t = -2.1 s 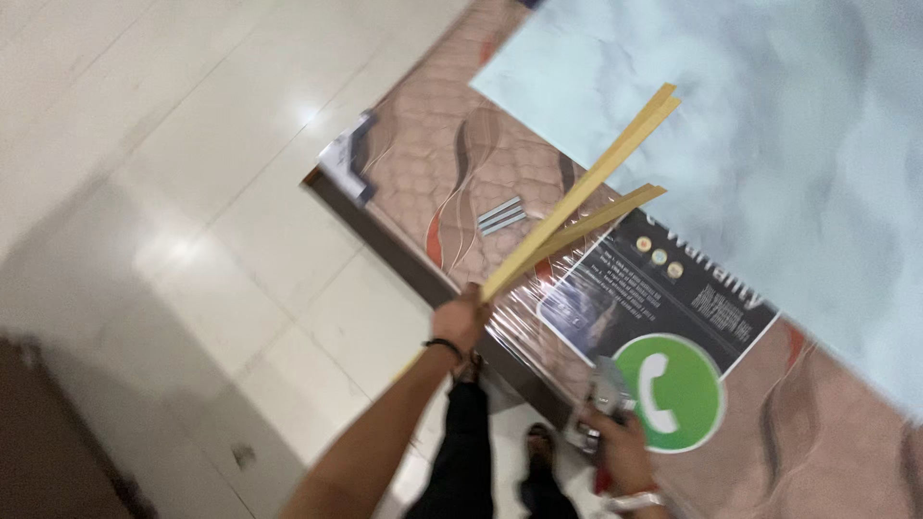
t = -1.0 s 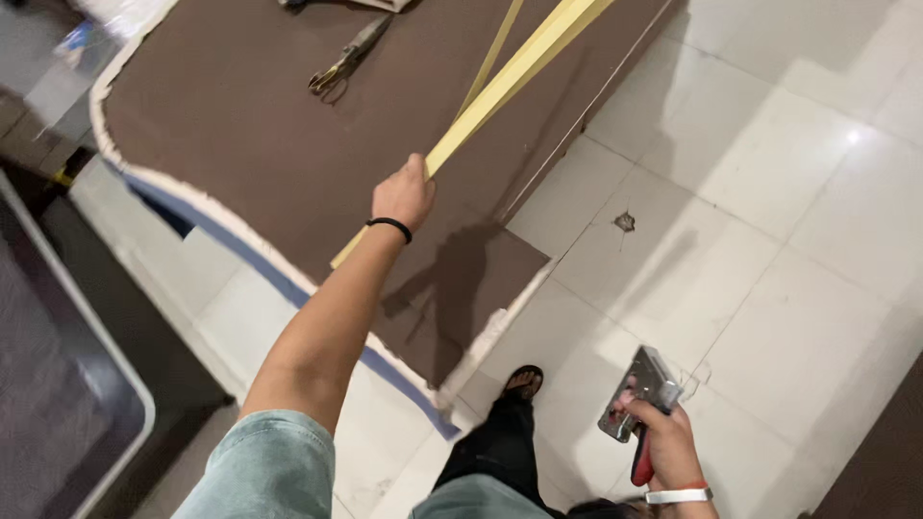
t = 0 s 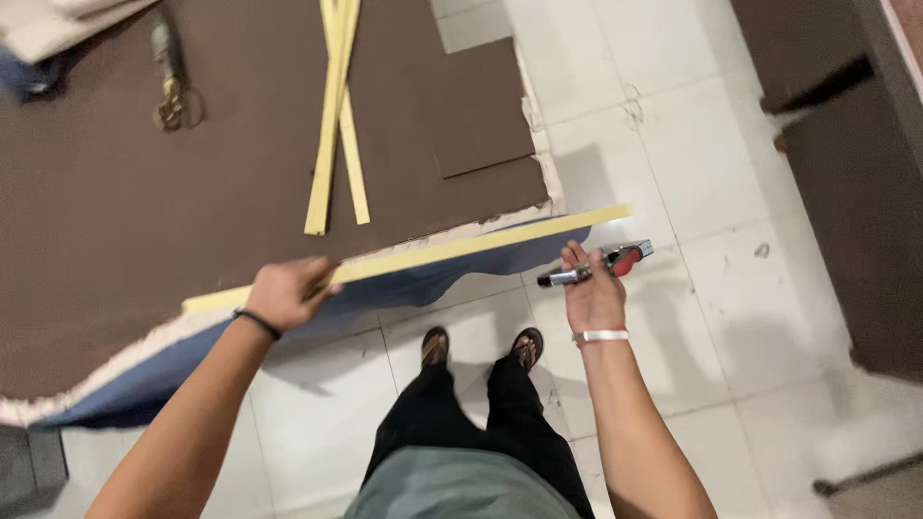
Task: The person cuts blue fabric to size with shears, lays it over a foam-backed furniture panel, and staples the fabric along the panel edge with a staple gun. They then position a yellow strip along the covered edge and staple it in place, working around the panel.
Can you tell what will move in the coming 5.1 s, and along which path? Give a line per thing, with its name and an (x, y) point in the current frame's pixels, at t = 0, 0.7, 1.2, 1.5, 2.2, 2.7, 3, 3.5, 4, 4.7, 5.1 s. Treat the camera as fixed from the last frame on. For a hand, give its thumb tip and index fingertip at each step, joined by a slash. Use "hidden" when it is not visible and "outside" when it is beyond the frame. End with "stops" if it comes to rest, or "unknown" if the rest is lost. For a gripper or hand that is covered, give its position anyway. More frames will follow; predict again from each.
metal staple gun with red handle: (603, 264) (581, 260) (577, 269) (585, 279) (566, 253) (568, 250) (564, 257) (542, 261) (507, 269) (478, 275) (446, 287)
yellow strip: (411, 258) (369, 265) (388, 266) (390, 265) (392, 267) (386, 288) (382, 283) (395, 281) (392, 281) stops
left hand: (339, 288)/(332, 269) (315, 293)/(307, 263) (515, 238)/(520, 226) (520, 242)/(524, 228) (532, 238)/(537, 226) (500, 252)/(503, 240) (499, 252)/(501, 237) (500, 257)/(505, 238) (460, 267)/(465, 247) (413, 277)/(413, 261) (399, 282)/(397, 268)
right hand: (592, 256)/(591, 250) (557, 241)/(577, 243) (565, 282)/(575, 256) (569, 303)/(574, 269) (556, 271)/(564, 270) (556, 258)/(563, 268) (549, 273)/(548, 264) (534, 277)/(538, 275) (503, 289)/(507, 281) (468, 292)/(474, 290) (438, 300)/(446, 298)

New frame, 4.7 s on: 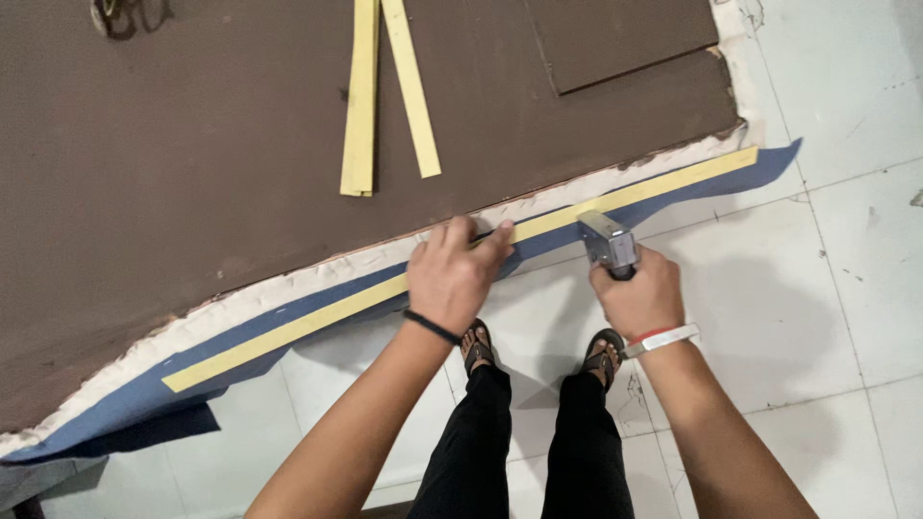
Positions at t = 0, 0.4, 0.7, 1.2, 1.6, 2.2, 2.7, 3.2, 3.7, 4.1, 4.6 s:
metal staple gun with red handle: (607, 244) (554, 262) (523, 280) (480, 298) (466, 293) (402, 323) (374, 329) (350, 317) (317, 335) (286, 356) (266, 357)
yellow strip: (461, 255) (471, 250) (476, 247) (482, 245) (483, 242) (489, 240) (476, 239) (449, 247) (446, 250) stops
left hand: (509, 249)/(510, 224) (485, 258)/(483, 236) (455, 268)/(448, 249) (394, 287)/(380, 277) (359, 298)/(347, 282) (330, 306)/(319, 291) (262, 325)/(248, 310) (245, 329)/(232, 317) (238, 340)/(219, 325) (236, 342)/(220, 324) (232, 345)/(220, 330)
right hand: (592, 270)/(597, 266) (542, 283)/(553, 279) (519, 318)/(522, 299) (475, 336)/(482, 316) (449, 330)/(457, 310) (390, 357)/(400, 336) (360, 361)/(366, 338) (337, 344)/(352, 342) (308, 359)/(319, 348) (277, 398)/(290, 373) (261, 389)/(273, 375)

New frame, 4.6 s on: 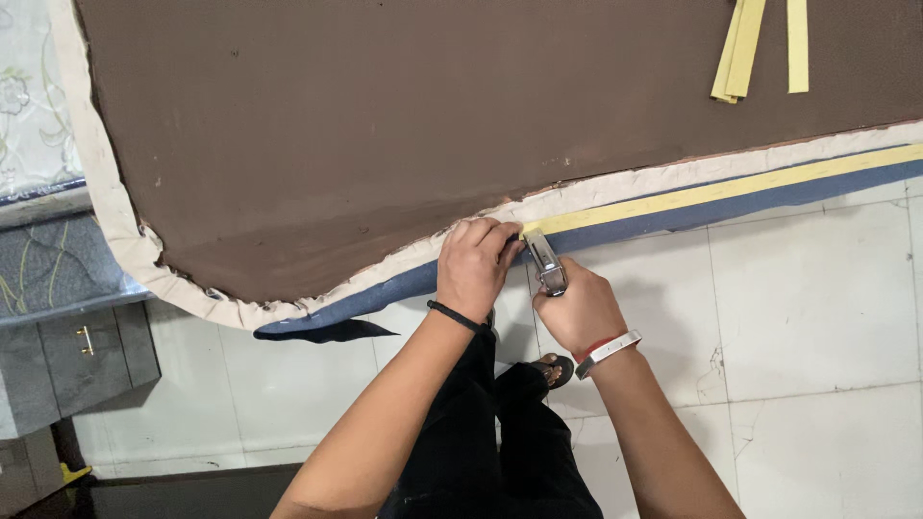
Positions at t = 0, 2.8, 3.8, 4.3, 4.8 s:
metal staple gun with red handle: (545, 262) (709, 205) (599, 263) (569, 254) (557, 246)
yellow strip: (776, 177) (793, 153) stops
yellow strip: hidden hidden (298, 299) (320, 287) (326, 290)
right hand: (541, 292)/(547, 281) (690, 226)/(686, 204) (584, 304)/(580, 272) (563, 292)/(567, 280) (551, 277)/(557, 264)

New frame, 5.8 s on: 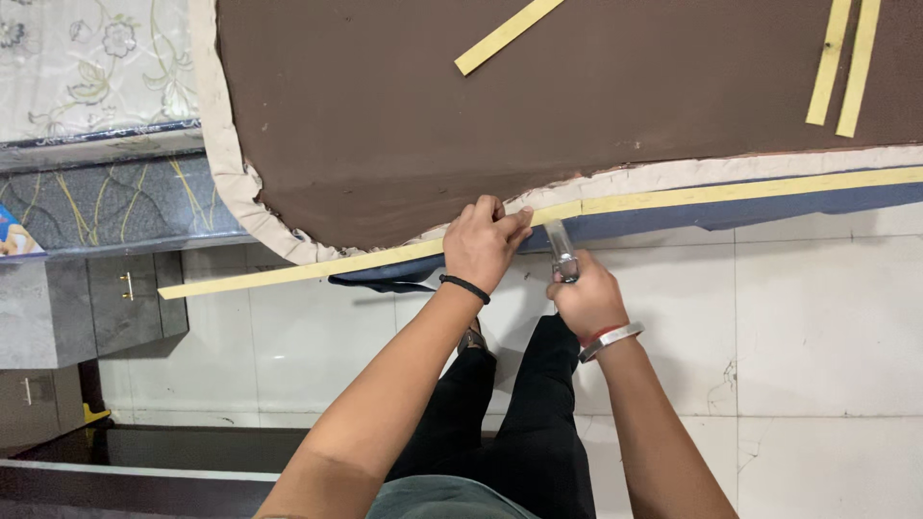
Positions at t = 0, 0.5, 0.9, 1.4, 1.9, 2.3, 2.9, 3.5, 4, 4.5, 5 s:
metal staple gun with red handle: (562, 252) (553, 247) (560, 245) (552, 258) (554, 256) (578, 243) (573, 238) (518, 243) (529, 253) stops
yellow strip: (375, 258) (359, 275) (381, 269) (367, 271) (362, 272) (368, 270) (371, 268) (365, 267) (382, 275) (377, 266) (389, 264)
left hand: (531, 232)/(529, 216) (479, 237)/(473, 232) (485, 240)/(479, 231) (488, 240)/(481, 232) (488, 236)/(481, 231) (490, 237)/(483, 231) (489, 237)/(484, 228) (449, 245)/(445, 233) (452, 251)/(441, 242) (458, 249)/(451, 231) (469, 244)/(462, 228)
right hand: (554, 280)/(561, 267) (545, 276)/(551, 261) (552, 283)/(555, 265) (544, 293)/(542, 277) (544, 285)/(549, 274) (575, 275)/(583, 263) (558, 268)/(570, 260) (510, 266)/(523, 258) (517, 285)/(519, 268) stops

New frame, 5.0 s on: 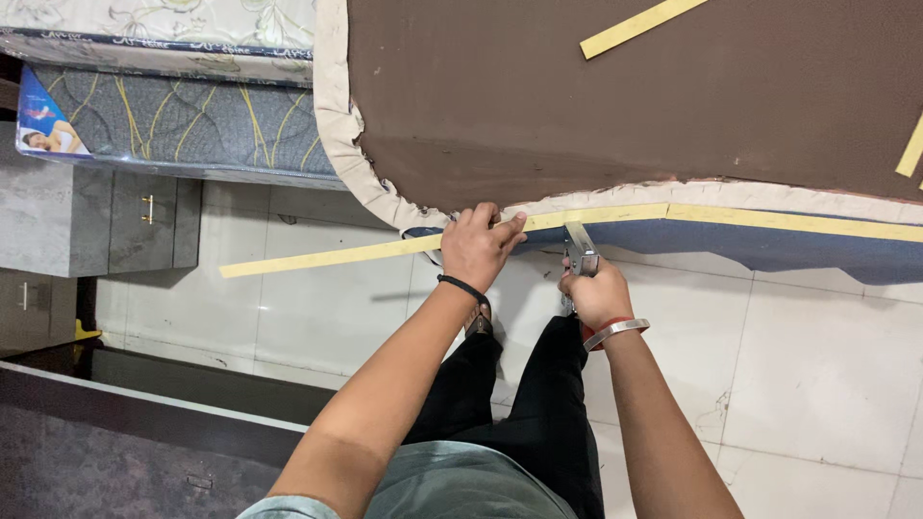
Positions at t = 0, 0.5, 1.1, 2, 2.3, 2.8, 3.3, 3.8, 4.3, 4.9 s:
metal staple gun with red handle: (580, 252) (565, 251) (548, 256) (512, 259) (505, 259) (500, 277) (487, 280) (482, 273) (478, 268) (460, 280)
left hand: (524, 236)/(522, 219) (525, 235)/(523, 218) (527, 234)/(525, 218) (487, 238)/(484, 233) (485, 241)/(485, 233) (449, 241)/(443, 241) (451, 263)/(458, 247) (449, 258)/(453, 242) (444, 251)/(451, 240) (444, 251)/(447, 242)
right hand: (565, 281)/(565, 268) (553, 281)/(561, 267) (539, 287)/(551, 274) (506, 293)/(517, 276) (502, 282)/(513, 276) (489, 309)/(500, 296) (476, 307)/(487, 294) (472, 290)/(483, 287) (466, 286)/(478, 282) (444, 312)/(457, 301)

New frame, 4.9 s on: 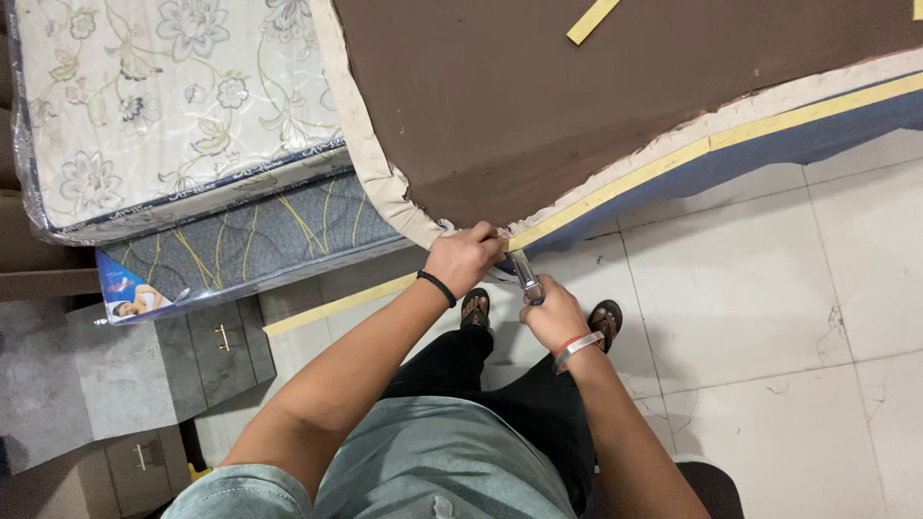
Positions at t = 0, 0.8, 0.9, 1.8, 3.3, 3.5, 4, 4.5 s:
metal staple gun with red handle: (526, 277) (529, 268) (530, 270) (505, 272) (517, 268) (521, 273) (534, 261) (563, 303)
yellow strip: (490, 251) (495, 249) (495, 249) (495, 247) (498, 250) (498, 248) (499, 246) (509, 244)
left hand: (503, 255)/(502, 246) (497, 260)/(504, 243) (489, 262)/(495, 239) (482, 257)/(488, 246) (465, 260)/(461, 253) (465, 259)/(462, 253) (462, 260)/(451, 248) (521, 273)/(503, 276)
right hand: (524, 312)/(531, 299) (525, 285)/(534, 281) (526, 285)/(533, 280) (502, 294)/(510, 287) (513, 288)/(520, 277) (518, 299)/(529, 287) (528, 282)/(537, 277) (551, 319)/(555, 328)

